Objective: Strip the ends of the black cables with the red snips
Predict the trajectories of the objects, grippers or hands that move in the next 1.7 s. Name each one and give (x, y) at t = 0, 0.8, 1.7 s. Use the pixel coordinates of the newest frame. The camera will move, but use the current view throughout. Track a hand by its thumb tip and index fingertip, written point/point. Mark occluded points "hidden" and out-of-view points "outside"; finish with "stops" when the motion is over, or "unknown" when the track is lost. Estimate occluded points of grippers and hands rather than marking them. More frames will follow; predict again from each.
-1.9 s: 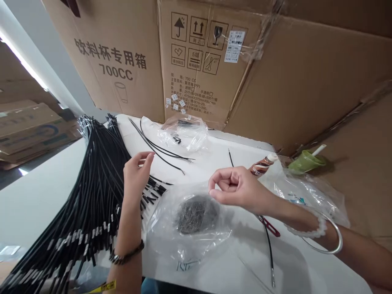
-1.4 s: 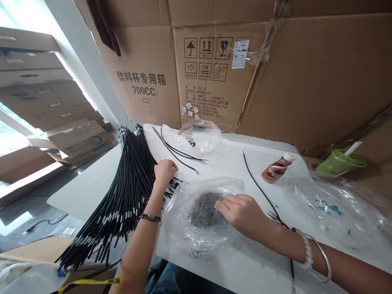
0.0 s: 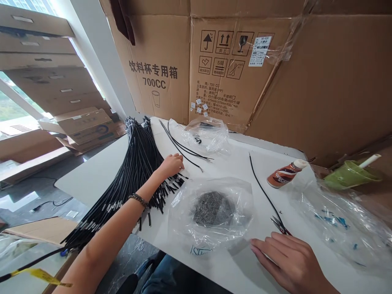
clear plastic bag of gray wire scraps: (211, 212) (211, 212) (218, 208)
left hand: (184, 169)/(183, 168) (174, 149)/(175, 146) (209, 215)/(212, 203)
right hand: (259, 246)/(253, 244) (262, 250)/(258, 251) (262, 268)/(260, 267)

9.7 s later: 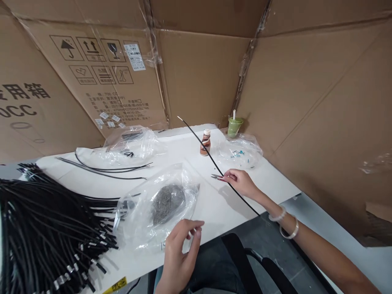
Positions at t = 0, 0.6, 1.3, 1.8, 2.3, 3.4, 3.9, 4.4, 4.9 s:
black cable with stripped ends: (219, 171) outside (220, 266) (201, 252) (180, 237) (199, 245) (195, 261) (193, 250) (202, 290)
red snips: (219, 177) (219, 177) (219, 177) (220, 175) (237, 185) (209, 169) (201, 184) (202, 179) (247, 226)
left hand: (197, 232)/(203, 224) outside (178, 283)/(194, 291) unknown
right hand: (223, 177)/(226, 181) (264, 293)/(261, 289) (256, 258)/(255, 261) (223, 178)/(225, 178) (243, 187)/(232, 186) (208, 177)/(213, 176) (200, 192)/(204, 193) (205, 189)/(204, 194) (247, 237)/(235, 237)

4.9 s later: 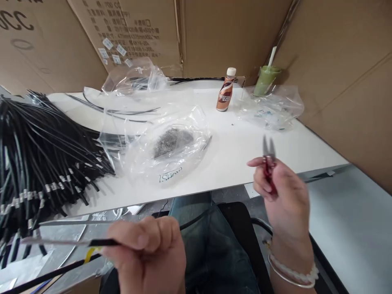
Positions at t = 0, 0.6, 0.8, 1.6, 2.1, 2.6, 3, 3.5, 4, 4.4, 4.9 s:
black cable with stripped ends: (190, 222) (200, 180) (192, 181) (190, 184) stops
red snips: hidden hidden (224, 152) (203, 160) (200, 161) (196, 160) (192, 162) (184, 154) (192, 165) (190, 160) (182, 155)
left hand: (108, 241)/(145, 250) (198, 182)/(206, 197) (192, 182)/(200, 198) (189, 187)/(198, 200) (189, 189)/(198, 201) (189, 190)/(199, 201) (189, 191)/(197, 202) (188, 191)/(195, 206) (191, 190)/(202, 204) (188, 191)/(196, 205) (191, 189)/(196, 206)
right hand: (274, 167)/(251, 168) (255, 179)/(242, 171) (217, 190)/(217, 187) (209, 201)/(212, 199) (208, 204)/(212, 200) (209, 204)/(210, 200) (207, 206)/(210, 201) (210, 200)/(214, 195) (210, 211)/(214, 206) (211, 206)/(215, 203) (210, 201)/(213, 196)

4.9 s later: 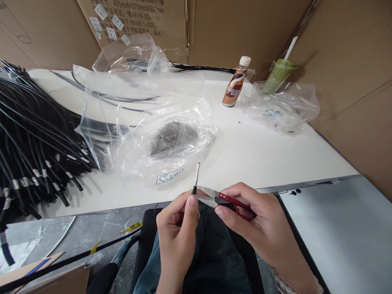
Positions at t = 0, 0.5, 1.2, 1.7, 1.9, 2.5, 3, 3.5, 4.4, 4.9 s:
black cable with stripped ends: (194, 191) (198, 191) (179, 163) (151, 129) (146, 118) (149, 126) (151, 133) (126, 139) (138, 149) (146, 150)
red snips: (224, 200) (231, 202) (212, 161) (179, 112) (183, 114) (180, 124) (183, 124) (218, 126) (181, 121) (172, 118)
left hand: (194, 198)/(198, 217) (197, 196)/(204, 206) (176, 166)/(180, 191) (148, 117)/(170, 137) (137, 104)/(157, 146) (150, 114)/(158, 150) (153, 127)/(158, 148) (128, 132)/(141, 156) (137, 147)/(154, 173) (143, 151)/(157, 177)
right hand: (217, 216)/(220, 209) (224, 215)/(229, 209) (202, 164)/(208, 160) (168, 113)/(179, 119) (173, 116)/(180, 122) (165, 123)/(178, 134) (168, 123)/(180, 134) (209, 128)/(214, 136) (181, 122)/(179, 137) (142, 115)/(148, 133)

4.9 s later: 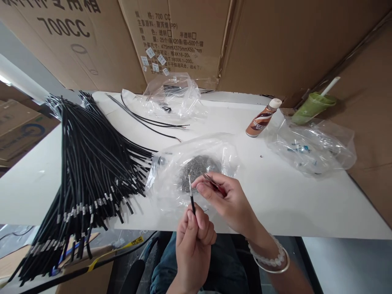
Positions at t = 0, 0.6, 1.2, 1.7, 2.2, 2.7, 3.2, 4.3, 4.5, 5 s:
black cable with stripped ends: (193, 206) (197, 204) (197, 204) (198, 201) (191, 198) (194, 197) (195, 197) (197, 200) (197, 201) (195, 203)
red snips: (214, 185) (218, 183) (224, 191) (215, 187) (218, 184) (211, 183) (221, 176) (208, 177) stops
left hand: (192, 210)/(201, 231) (196, 211)/(209, 223) (199, 211)/(210, 218) (199, 207)/(210, 217) (193, 205)/(204, 213) (196, 204)/(207, 212) (194, 202)/(205, 212) (196, 203)/(206, 219) (197, 204)/(205, 222) (195, 207)/(203, 226)
right hand: (196, 186)/(194, 189) (197, 189)/(194, 192) (222, 198)/(216, 181) (219, 187)/(211, 178) (217, 187)/(211, 177) (214, 179)/(207, 174) (226, 171)/(217, 171) (217, 161)/(217, 169) (219, 161)/(216, 169) (219, 167)/(213, 169)

